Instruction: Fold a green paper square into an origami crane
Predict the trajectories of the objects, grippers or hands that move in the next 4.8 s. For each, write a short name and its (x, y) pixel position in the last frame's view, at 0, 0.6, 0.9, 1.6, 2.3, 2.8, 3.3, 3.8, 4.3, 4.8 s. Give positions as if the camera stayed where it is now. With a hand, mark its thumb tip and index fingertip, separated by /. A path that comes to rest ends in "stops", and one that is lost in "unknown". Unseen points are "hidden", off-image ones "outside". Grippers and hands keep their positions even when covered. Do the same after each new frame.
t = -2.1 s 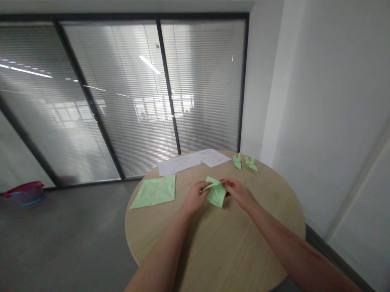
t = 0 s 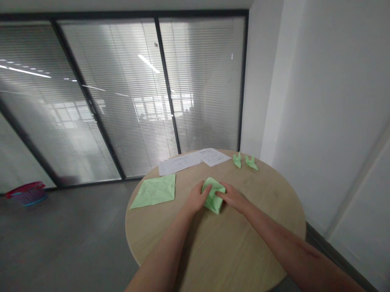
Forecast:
right hand: (216, 193)/(213, 188) (220, 183)/(217, 186) (215, 191)/(214, 183) unknown

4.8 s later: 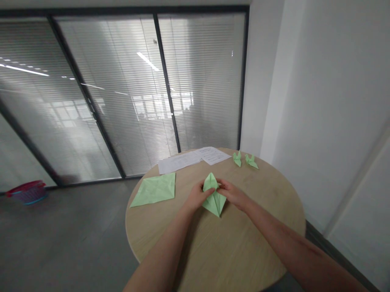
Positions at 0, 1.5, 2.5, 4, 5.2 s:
partly folded green origami paper: (214, 196) (214, 199) (216, 207) stops
left hand: (214, 188)/(213, 184) (212, 187)/(211, 180) (208, 180)/(209, 184) (196, 176)/(199, 176) (201, 184)/(202, 181)
right hand: (215, 189)/(210, 180) (214, 201)/(210, 193) (217, 209)/(211, 202) stops

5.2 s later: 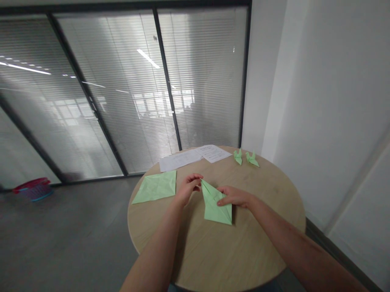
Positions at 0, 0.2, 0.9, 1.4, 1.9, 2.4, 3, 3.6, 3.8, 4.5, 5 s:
partly folded green origami paper: (216, 204) (216, 204) (217, 202) (216, 195) (217, 199) (220, 207) (220, 208) (223, 209) (225, 209) stops
left hand: (201, 182)/(202, 179) (201, 182)/(203, 179) (206, 185)/(209, 183) (214, 191)/(211, 197) (209, 180)/(211, 185) (207, 180)/(211, 178) (208, 183)/(208, 183) (212, 182)/(213, 182) (209, 181)/(211, 179) (211, 185)/(213, 186) (212, 184)/(211, 188)
right hand: (217, 207)/(210, 200) (218, 207)/(211, 200) (219, 205)/(211, 198) (215, 194)/(213, 193) (215, 184)/(216, 192) (214, 190)/(213, 197) stops

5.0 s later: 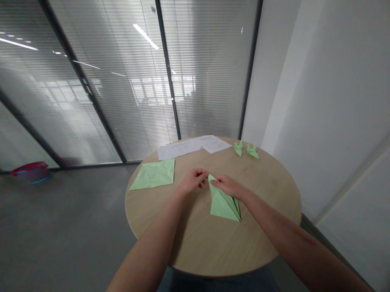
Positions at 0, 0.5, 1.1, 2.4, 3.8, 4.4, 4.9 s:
partly folded green origami paper: (223, 200) (224, 200) (224, 201) (214, 180) (213, 178) (208, 169) (210, 168)
left hand: (210, 174)/(209, 178) (203, 170)/(204, 174) (209, 174)/(208, 179) (207, 174)/(206, 176) (206, 176)/(212, 177) (207, 171)/(209, 169) (206, 172)/(208, 167)
right hand: (210, 182)/(211, 188) (210, 183)/(212, 189) (211, 183)/(213, 189) (214, 178)/(213, 173) (218, 167)/(212, 174) (215, 175)/(214, 169) (216, 172)/(213, 169)

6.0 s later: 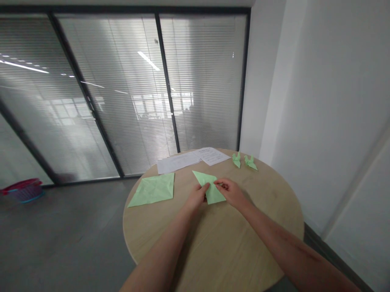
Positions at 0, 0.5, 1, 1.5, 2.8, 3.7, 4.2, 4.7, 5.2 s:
partly folded green origami paper: (210, 187) (206, 185) (201, 182) (198, 181) (201, 181) (201, 182) (211, 193) (213, 190) (216, 189)
left hand: (211, 183)/(213, 188) (208, 182)/(207, 182) (202, 179)/(203, 181) (198, 178)/(199, 178) (201, 178)/(202, 180) (202, 179)/(204, 181) (211, 186)/(211, 194) (207, 186)/(207, 184) (211, 191)/(213, 188)
right hand: (216, 186)/(214, 185) (216, 188)/(216, 177) (216, 194)/(213, 178) (217, 185)/(217, 182) (215, 185)/(213, 187) (214, 188)/(213, 187) (213, 190)/(214, 193) (216, 187)/(216, 188) (216, 188)/(215, 186)

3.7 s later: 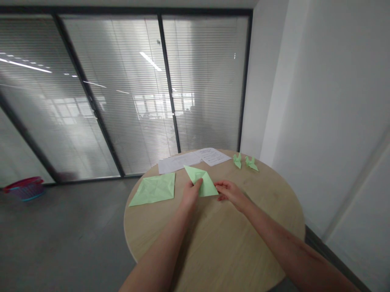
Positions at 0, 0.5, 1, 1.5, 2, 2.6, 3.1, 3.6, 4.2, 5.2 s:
partly folded green origami paper: (202, 182) (212, 193) (215, 190) (217, 188) (216, 189) (216, 192) (216, 191) (216, 190) (216, 189) (224, 179)
left hand: (204, 179)/(205, 181) (212, 186)/(212, 194) (208, 186)/(209, 184) (212, 190)/(214, 187) (208, 196)/(213, 194) (206, 201)/(215, 200) (212, 203)/(217, 203) (214, 192)/(211, 177) (212, 187)/(211, 180) (221, 200)/(218, 207)
right hand: (215, 188)/(214, 187) (214, 190)/(215, 193) (217, 187)/(217, 188) (217, 188)/(216, 186) (217, 190)/(216, 188) (216, 192)/(214, 189) (216, 192)/(214, 190) (215, 190)/(213, 188) (215, 191)/(214, 192) (224, 179)/(224, 179)

